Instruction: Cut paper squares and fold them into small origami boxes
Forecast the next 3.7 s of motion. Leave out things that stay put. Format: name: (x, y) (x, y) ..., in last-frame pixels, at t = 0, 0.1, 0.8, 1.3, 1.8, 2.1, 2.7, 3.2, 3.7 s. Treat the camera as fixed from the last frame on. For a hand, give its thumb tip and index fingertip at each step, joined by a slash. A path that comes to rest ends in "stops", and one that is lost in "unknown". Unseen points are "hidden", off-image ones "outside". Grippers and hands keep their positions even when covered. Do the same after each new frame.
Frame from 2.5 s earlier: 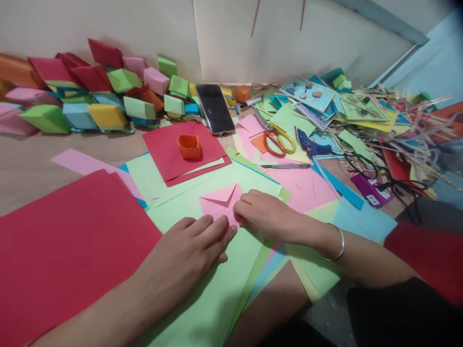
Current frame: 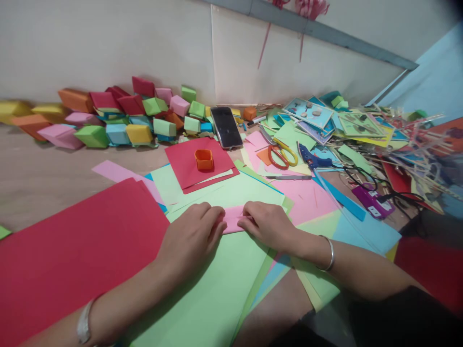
pink folded paper square: (232, 220) (231, 219) (228, 209) (202, 186) (205, 190) (202, 195) (205, 195) (208, 192) (207, 196)
left hand: (220, 220)/(221, 219) (220, 219)/(220, 212) (220, 211)/(215, 205) (196, 192)/(194, 203) (202, 196)/(198, 201) (209, 200)/(206, 210) (208, 202)/(207, 208) (210, 196)/(207, 200) (203, 195)/(203, 202)
right hand: (239, 219)/(246, 218) (239, 219)/(245, 218) (236, 214)/(246, 219) (215, 182)/(222, 196) (220, 188)/(228, 201) (218, 193)/(225, 205) (217, 194)/(227, 202) (219, 188)/(225, 198) (220, 196)/(221, 199)

